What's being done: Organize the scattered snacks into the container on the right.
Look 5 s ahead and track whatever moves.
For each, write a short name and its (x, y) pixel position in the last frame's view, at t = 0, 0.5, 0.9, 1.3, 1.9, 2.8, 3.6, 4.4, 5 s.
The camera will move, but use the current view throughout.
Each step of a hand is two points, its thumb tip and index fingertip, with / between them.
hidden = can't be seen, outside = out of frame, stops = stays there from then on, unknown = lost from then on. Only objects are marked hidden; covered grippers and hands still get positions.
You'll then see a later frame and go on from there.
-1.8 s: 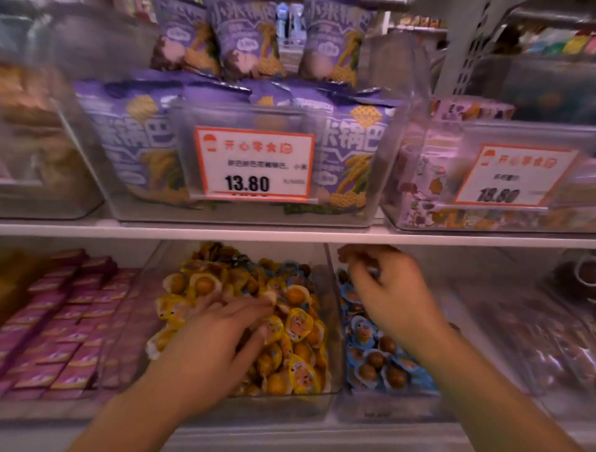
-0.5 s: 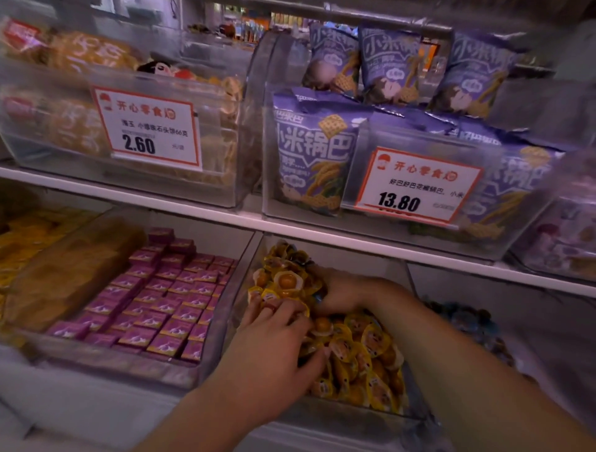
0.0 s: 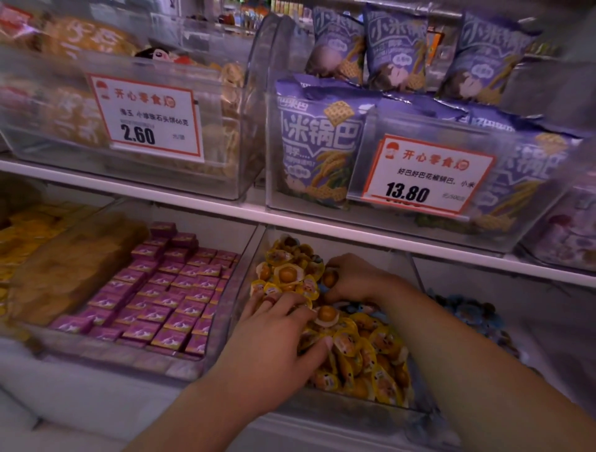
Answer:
blue-wrapped egg snacks: hidden (326, 290) (353, 298) (343, 324) (383, 307) hidden hidden hidden hidden
left hand: (331, 337)/(320, 313) (319, 310)/(312, 273) (320, 312)/(320, 302) (308, 288)/(321, 272) (303, 315)/(321, 294) (393, 351)/(389, 328) (360, 311)/(353, 308) (369, 305)/(376, 286) (371, 287)/(361, 279)
right hand: (322, 301)/(326, 285) (315, 260)/(308, 271) (342, 303)/(331, 287) (327, 334)/(323, 303) (376, 281)/(363, 270) (467, 290)/(461, 295) (424, 299)/(410, 280) stops

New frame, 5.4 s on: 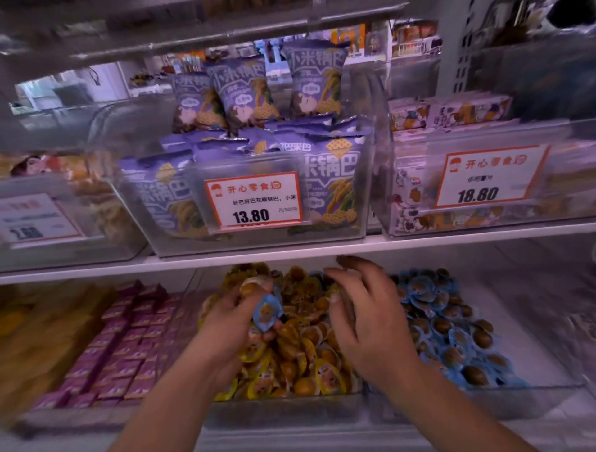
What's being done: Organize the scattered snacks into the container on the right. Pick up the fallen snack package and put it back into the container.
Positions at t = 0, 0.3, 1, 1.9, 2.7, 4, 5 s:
blue-wrapped egg snacks: (266, 312) (274, 316) (292, 314) (426, 308) hidden hidden hidden
yellow-wrapped egg snack: (253, 288) (246, 307) (251, 310) (270, 329) hidden hidden hidden
left hand: (269, 283)/(274, 294) (264, 299)/(267, 293) (263, 315)/(269, 284) (296, 345)/(290, 307) (236, 315)/(249, 293) (211, 303)/(218, 281) outside
right hand: (334, 290)/(327, 268) (248, 334)/(260, 288) (278, 292)/(275, 297) (429, 315)/(424, 301) (299, 339)/(308, 318) (272, 297)/(276, 282) outside

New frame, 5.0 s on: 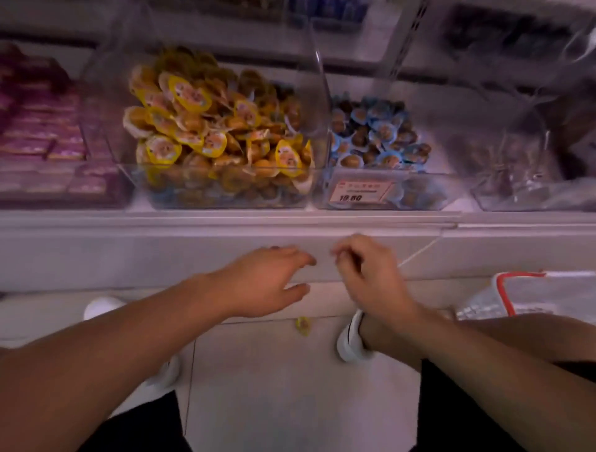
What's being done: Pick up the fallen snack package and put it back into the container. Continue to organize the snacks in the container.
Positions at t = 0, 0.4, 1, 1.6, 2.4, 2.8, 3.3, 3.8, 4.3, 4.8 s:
yellow-wrapped egg snack: (303, 324) (303, 320) (266, 278) (184, 67) hidden hidden hidden hidden hidden hidden
blue-wrapped egg snacks: hidden hidden hidden hidden hidden hidden (290, 121) (265, 76) (287, 60) (369, 75)
left hand: (309, 283)/(316, 259) (262, 304)/(262, 289) (267, 284)/(271, 257) (195, 87)/(195, 73) (242, 74)/(247, 76) (266, 98)/(269, 85) (301, 138)/(301, 114) (280, 91)/(274, 79) (311, 74)/(304, 36) (352, 116)/(331, 40)
right hand: (345, 252)/(334, 250) (302, 325)/(306, 307) (258, 288)/(265, 281) (339, 73)/(332, 62) (329, 79)/(318, 80) (327, 79)/(318, 80) (328, 79)/(320, 79) (328, 79)/(319, 82) (333, 31)/(323, 18) (365, 71)/(368, 48)

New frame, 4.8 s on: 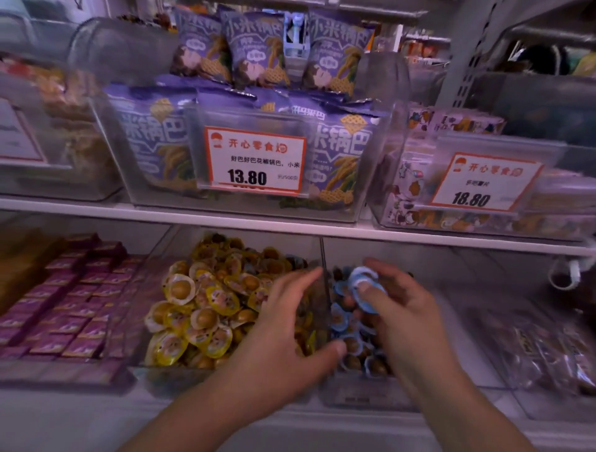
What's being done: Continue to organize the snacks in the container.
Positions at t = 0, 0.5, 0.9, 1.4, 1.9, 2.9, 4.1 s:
blue-wrapped egg snacks: hidden hidden hidden hidden hidden (257, 278) (262, 244)
left hand: (345, 343)/(326, 269) (195, 296)/(201, 283) (173, 306)/(181, 272) (205, 316)/(207, 292) (243, 338)/(247, 292) (245, 318)/(248, 272) (181, 316)/(210, 294)
right hand: (360, 283)/(361, 266) (252, 250)/(258, 239) (267, 252)/(278, 260) (256, 228)/(249, 242) (231, 247)/(230, 260) (255, 279)/(247, 268) (252, 247)/(260, 252)

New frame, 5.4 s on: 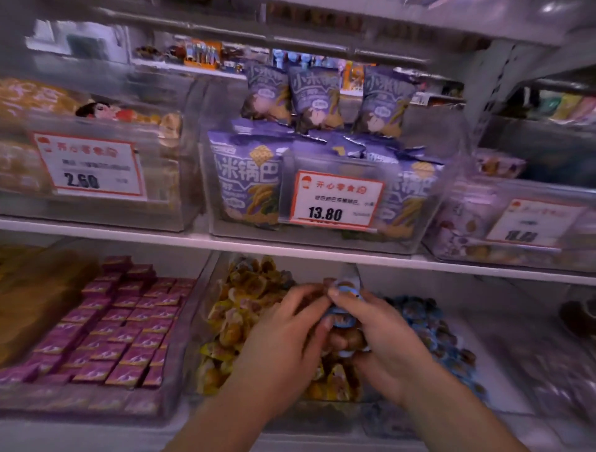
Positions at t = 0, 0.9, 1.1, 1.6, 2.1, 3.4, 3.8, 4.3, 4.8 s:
blue-wrapped egg snacks: hidden (270, 275) (270, 275) (270, 275) (262, 276) (264, 303) (276, 307) (306, 292) (291, 332)
left hand: (332, 320)/(338, 293) (280, 311)/(279, 306) (214, 325)/(214, 294) (205, 329)/(215, 287) (205, 329)/(215, 287) (206, 325)/(218, 285) (207, 325)/(219, 286) (231, 320)/(246, 286) (287, 351)/(286, 292)
right hand: (327, 292)/(316, 296) (377, 287)/(358, 277) (264, 287)/(258, 267) (284, 308)/(284, 310) (224, 297)/(230, 259) (236, 321)/(222, 303) (242, 324)/(227, 314) (261, 285)/(248, 271) (280, 349)/(266, 298)

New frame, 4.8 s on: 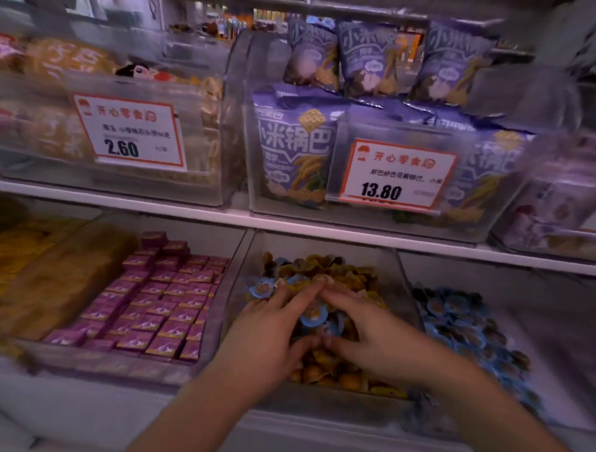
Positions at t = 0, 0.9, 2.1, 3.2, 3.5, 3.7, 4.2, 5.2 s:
blue-wrapped egg snacks: (319, 317) (286, 319) hidden hidden hidden hidden hidden hidden
blue-wrapped egg snack: hidden hidden hidden (301, 311) (301, 329) (301, 329) (302, 330) (297, 281)
blue-wrapped egg snacks: (263, 288) (263, 288) (263, 288) (263, 288) (262, 286) (266, 285) (254, 295) (340, 286)
left hand: (323, 338)/(324, 277) (318, 331)/(305, 307) (323, 315)/(328, 296) (303, 318)/(297, 318) (300, 334)/(297, 318) (299, 336)/(295, 323) (300, 337)/(297, 326) (302, 278)/(299, 282)
right hand: (317, 335)/(304, 282) (332, 301)/(337, 295) (458, 283)/(450, 274) (309, 264)/(300, 260) (252, 299)/(260, 289) (263, 295)/(259, 285) (253, 300)/(259, 300) (335, 262)/(329, 275)

